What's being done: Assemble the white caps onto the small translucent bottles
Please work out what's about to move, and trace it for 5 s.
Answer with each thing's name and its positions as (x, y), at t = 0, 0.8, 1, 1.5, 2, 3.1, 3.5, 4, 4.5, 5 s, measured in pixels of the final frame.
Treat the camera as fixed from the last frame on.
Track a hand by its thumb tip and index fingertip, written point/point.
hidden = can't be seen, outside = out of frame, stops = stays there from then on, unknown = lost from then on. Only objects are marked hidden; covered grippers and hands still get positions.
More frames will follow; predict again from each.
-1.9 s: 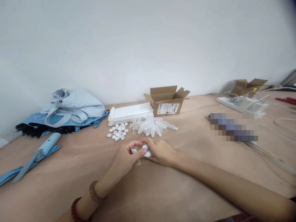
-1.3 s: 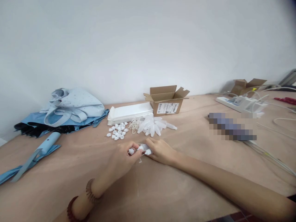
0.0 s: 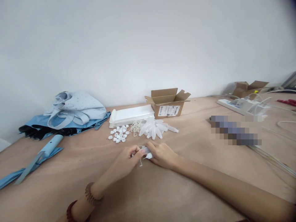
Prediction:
white cap: hidden hidden (132, 162) (127, 150) hidden (136, 161) (134, 160) (133, 158) (121, 151) (111, 145)
white cap: (149, 155) (149, 157) (149, 156) (149, 156) (149, 157) (146, 155) (146, 156) (147, 155) (129, 148) (111, 140)
white cap: hidden (141, 153) (139, 153) (129, 146) hidden hidden hidden hidden hidden (111, 143)
bunch of short white strings: (141, 160) (140, 161) (140, 161) (139, 155) hidden (140, 145) (140, 147) (140, 145) (138, 146) (138, 152)
left hand: (145, 149)/(139, 161) (145, 147)/(141, 161) (142, 147)/(141, 163) (133, 141)/(134, 144) (147, 159)/(150, 156) (148, 155)/(146, 159) (146, 150)/(141, 166) (147, 152)/(145, 162) (150, 153)/(145, 167) (116, 132)/(118, 135)

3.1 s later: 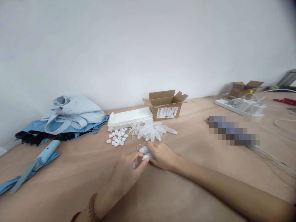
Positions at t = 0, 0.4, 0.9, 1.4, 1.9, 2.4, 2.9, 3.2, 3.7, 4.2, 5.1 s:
white cap: (134, 165) (133, 163) (131, 162) (119, 155) (109, 149) (104, 140) (110, 140) hidden hidden hidden hidden
white cap: (145, 158) (145, 159) (146, 158) (127, 151) (109, 144) (107, 135) (111, 136) hidden hidden hidden hidden
white cap: hidden hidden hidden hidden (109, 146) (105, 137) (111, 138) hidden hidden hidden hidden
bunch of short white strings: (139, 147) (139, 150) (138, 148) (137, 149) (136, 155) (137, 156) (136, 155) (136, 155) (136, 156) (136, 155) (140, 163)
left hand: (147, 158)/(144, 162) (144, 153)/(140, 170) (146, 155)/(143, 166) (148, 156)/(144, 171) (114, 136)/(116, 138) (103, 133)/(106, 132) (110, 131)/(115, 130) (113, 132)/(117, 128) (107, 131)/(116, 128) (119, 150)/(115, 130) (138, 149)/(136, 137)

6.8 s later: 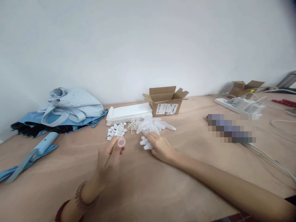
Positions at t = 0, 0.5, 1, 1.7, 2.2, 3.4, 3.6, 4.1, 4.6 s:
bunch of small translucent bottles: (146, 143) (145, 145) (155, 131) hidden hidden hidden hidden hidden hidden
short white string: hidden hidden hidden hidden hidden (137, 134) (137, 140) (139, 140) (139, 142)
left hand: (120, 140)/(121, 152) (134, 130)/(131, 126) (132, 143)/(135, 138) (133, 143)/(136, 140) (134, 129)/(136, 123) (136, 133)/(137, 133) (133, 139)/(136, 139) (133, 142)/(136, 141) (134, 144)/(137, 144)
right hand: (152, 145)/(143, 138) (152, 146)/(142, 139) (157, 134)/(151, 126) (161, 122)/(166, 117) (153, 124)/(150, 121) (150, 144)/(145, 138) (149, 146)/(144, 139) (150, 147)/(144, 140) (149, 149)/(143, 141)

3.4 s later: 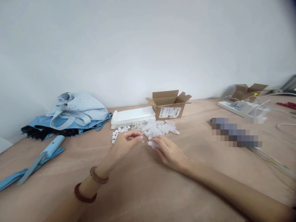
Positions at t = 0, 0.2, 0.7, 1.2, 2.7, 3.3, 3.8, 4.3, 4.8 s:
small translucent bottle: (152, 144) (151, 145) (152, 146) (150, 148) (152, 149) (152, 153) (131, 162) (126, 164) (126, 164)
short white string: (142, 138) (143, 143) (144, 144) (144, 145) (142, 148) (136, 148) (131, 147) stops
left hand: (142, 136)/(142, 136) (138, 143)/(141, 143) (138, 145)/(141, 144) (139, 147)/(142, 147) (150, 150)/(148, 153) (154, 158)/(155, 144) (131, 168)/(132, 155) (128, 172)/(130, 155) (128, 172)/(128, 154)
right hand: (155, 147)/(150, 142) (154, 149)/(149, 143) (155, 150)/(149, 143) (154, 152)/(148, 144) (153, 154)/(149, 149) (153, 147)/(149, 147) (137, 160)/(133, 161) (133, 165)/(128, 158) (132, 165)/(129, 159)

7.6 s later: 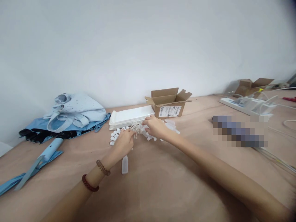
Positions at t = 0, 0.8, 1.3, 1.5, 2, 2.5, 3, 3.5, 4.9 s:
small translucent bottle: (145, 128) (146, 146) (144, 155) (144, 157) (143, 156) (144, 156) (144, 156) (144, 158) (131, 165)
short white string: (135, 131) (131, 143) (139, 150) (140, 147) (142, 144) (142, 144) (142, 145) (144, 146) (135, 150)
left hand: (131, 136)/(138, 134) (130, 143)/(129, 141) (140, 152)/(138, 148) (142, 155)/(140, 148) (139, 158)/(143, 151) (140, 158)/(146, 151) (139, 159)/(146, 156) (145, 164)/(147, 151) (124, 173)/(133, 155)
right hand: (147, 127)/(144, 126) (148, 149)/(145, 145) (147, 161)/(142, 150) (146, 162)/(141, 150) (144, 160)/(142, 154) (144, 158)/(140, 149) (143, 156)/(145, 151) (141, 157)/(146, 152) (136, 176)/(134, 161)

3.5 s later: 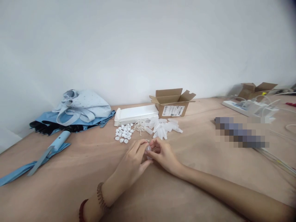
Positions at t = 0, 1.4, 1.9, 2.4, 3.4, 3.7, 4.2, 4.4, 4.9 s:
small translucent bottle: (148, 152) (136, 157) stops
small translucent bottle: hidden hidden hidden (156, 134) (156, 133) (153, 137) (151, 140) (151, 142) (151, 143)
short white string: (148, 141) (140, 144) (140, 144) (140, 144) (140, 144) hidden hidden hidden hidden
short white string: hidden hidden hidden hidden (142, 127) (144, 140) (146, 134) (145, 133) (143, 134)
left hand: (149, 158)/(151, 146) (129, 165)/(137, 149) (134, 148)/(133, 142) (136, 124)/(139, 124) (143, 124)/(142, 124) (147, 136)/(143, 135) (148, 137)/(147, 138) (147, 137)/(148, 140) (147, 138)/(148, 143)
right hand: (146, 152)/(150, 147) (140, 168)/(138, 154) (149, 151)/(146, 144) (163, 135)/(155, 131) (162, 135)/(155, 131) (157, 139)/(152, 136) (154, 145)/(150, 139) (152, 146)/(150, 140) (152, 149)/(146, 138)

